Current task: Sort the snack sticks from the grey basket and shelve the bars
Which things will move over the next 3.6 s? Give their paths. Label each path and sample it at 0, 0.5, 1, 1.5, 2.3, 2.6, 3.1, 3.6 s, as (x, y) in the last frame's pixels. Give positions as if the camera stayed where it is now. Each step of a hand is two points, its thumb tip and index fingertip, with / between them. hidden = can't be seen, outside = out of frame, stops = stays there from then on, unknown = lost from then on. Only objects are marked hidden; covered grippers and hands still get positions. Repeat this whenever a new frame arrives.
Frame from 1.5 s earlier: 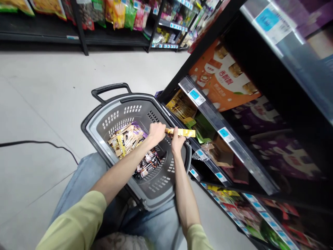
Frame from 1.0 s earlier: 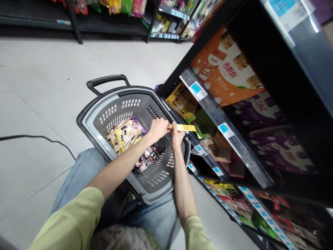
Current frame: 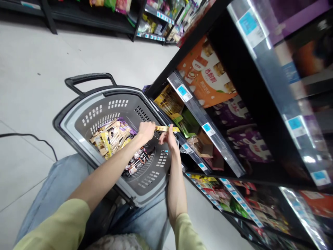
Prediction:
yellow snack stick packet: (165, 129) (163, 130) (172, 130) (171, 109) hidden hidden hidden hidden
left hand: (151, 128)/(152, 126) (154, 126)/(156, 127) (165, 127)/(173, 123) (174, 141)/(180, 140) (171, 141)/(177, 141) (169, 140)/(175, 139) (170, 137)/(176, 136) (166, 142)/(175, 142)
right hand: (169, 125)/(161, 138) (162, 132)/(162, 129) (171, 131)/(173, 129) (172, 110)/(171, 105) (169, 107)/(169, 99) (166, 107)/(165, 97) (165, 107)/(165, 98) (163, 106)/(166, 97)

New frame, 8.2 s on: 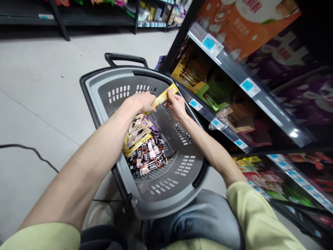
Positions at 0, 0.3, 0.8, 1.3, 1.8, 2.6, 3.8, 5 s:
yellow snack stick packet: (162, 99) (164, 96) (163, 98) (163, 97) (167, 97) (166, 86) (163, 78) (163, 86)
left hand: (155, 112)/(152, 106) (151, 116)/(152, 107) (158, 110)/(152, 106) (158, 110)/(151, 106) (157, 107)/(153, 104) (164, 102)/(161, 96) (158, 92)/(161, 82) (159, 97)/(162, 91)
right hand: (167, 89)/(164, 96) (171, 87)/(165, 95) (171, 86)/(165, 94) (169, 88)/(164, 94) (158, 102)/(159, 96) (166, 92)/(164, 93) (159, 99)/(159, 92) (162, 97)/(159, 100)

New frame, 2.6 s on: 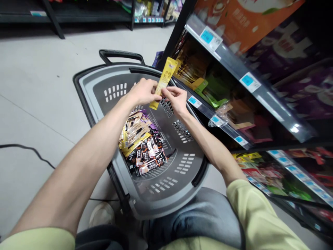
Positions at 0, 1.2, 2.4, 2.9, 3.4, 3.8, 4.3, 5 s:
yellow snack stick packet: (163, 83) (161, 75) (161, 82) (158, 82) (154, 86) (153, 86) (152, 82) (153, 80)
left hand: (161, 99)/(159, 93) (155, 89)/(159, 79) (156, 95)/(160, 88) (156, 95)/(158, 88) (152, 96)/(153, 89) (151, 97)/(152, 91) (154, 89)/(151, 87) (154, 83)/(153, 85)
right hand: (163, 89)/(162, 91) (157, 96)/(156, 89) (159, 94)/(156, 98) (157, 96)/(161, 79) (155, 100)/(156, 85) (155, 101)/(155, 85) (155, 101)/(155, 85) (156, 101)/(157, 82)

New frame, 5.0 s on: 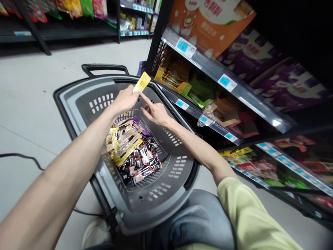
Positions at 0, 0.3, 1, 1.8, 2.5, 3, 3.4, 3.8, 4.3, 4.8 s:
yellow snack stick packet: (137, 90) (138, 94) (139, 95) (139, 94) (143, 102) (148, 89) (172, 70) hidden hidden hidden
left hand: (138, 92)/(138, 94) (140, 94)/(139, 97) (139, 98)/(137, 95) (137, 101)/(138, 96) (143, 97)/(141, 95) (143, 81)/(145, 86) (147, 86)/(149, 88) (148, 87)/(150, 86) (147, 89)/(149, 88) (143, 91)/(146, 89)
right hand: (142, 109)/(141, 91) (143, 109)/(141, 92) (143, 110)/(141, 92) (146, 105)/(144, 87) (147, 105)/(142, 97) (153, 93)/(149, 93) (177, 75)/(176, 72) (174, 73)/(174, 70) (169, 77)/(170, 76) (166, 79)/(168, 72)

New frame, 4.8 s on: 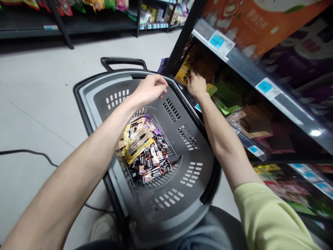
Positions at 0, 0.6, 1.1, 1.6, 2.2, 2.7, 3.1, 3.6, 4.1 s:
yellow snack stick packet: hidden hidden hidden hidden (163, 113) (159, 101) (147, 99) (151, 103) (159, 106)
yellow snack stick packet: hidden hidden hidden hidden (167, 109) (165, 97) (171, 109) (171, 115) (168, 115)
left hand: (165, 90)/(168, 87) (150, 76)/(152, 68) (150, 78)/(155, 74) (150, 81)/(156, 77) (166, 101)/(164, 101) (158, 91)/(149, 77) (154, 71)/(151, 74) (165, 81)/(165, 84) (172, 90)/(172, 83)
right hand: (187, 77)/(190, 69) (136, 128)/(131, 124) (142, 143)/(138, 143) (145, 147)/(141, 146) (177, 111)/(175, 116) (171, 107)/(169, 102) (177, 101)/(179, 97) (175, 98)/(176, 103) (174, 98)/(173, 106)

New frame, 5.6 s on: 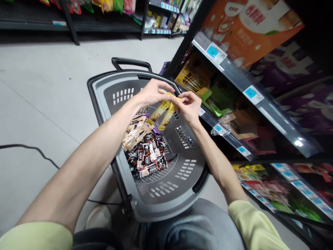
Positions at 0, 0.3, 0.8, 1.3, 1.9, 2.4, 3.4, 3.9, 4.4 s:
yellow snack stick packet: (159, 112) (157, 114) (166, 102) (166, 100) (166, 96) (164, 95) (166, 87) (166, 92) (166, 87)
yellow snack stick packet: (169, 113) (168, 116) (172, 101) (172, 101) (170, 97) (168, 95) (176, 90) (174, 95) (177, 93)
left hand: (173, 101)/(175, 90) (172, 101)/(174, 91) (173, 83)/(172, 74) (176, 88)/(175, 86) (178, 96)/(178, 93) (174, 75)/(174, 85) (168, 80)/(169, 82) (166, 76)/(167, 78) (167, 85)/(167, 84)
right hand: (173, 98)/(178, 99) (172, 100)/(180, 101) (159, 110)/(160, 108) (158, 110)/(161, 110) (157, 109)/(163, 113) (170, 95)/(160, 106) (176, 94)/(167, 95) (169, 99)/(165, 100) (172, 96)/(168, 101)

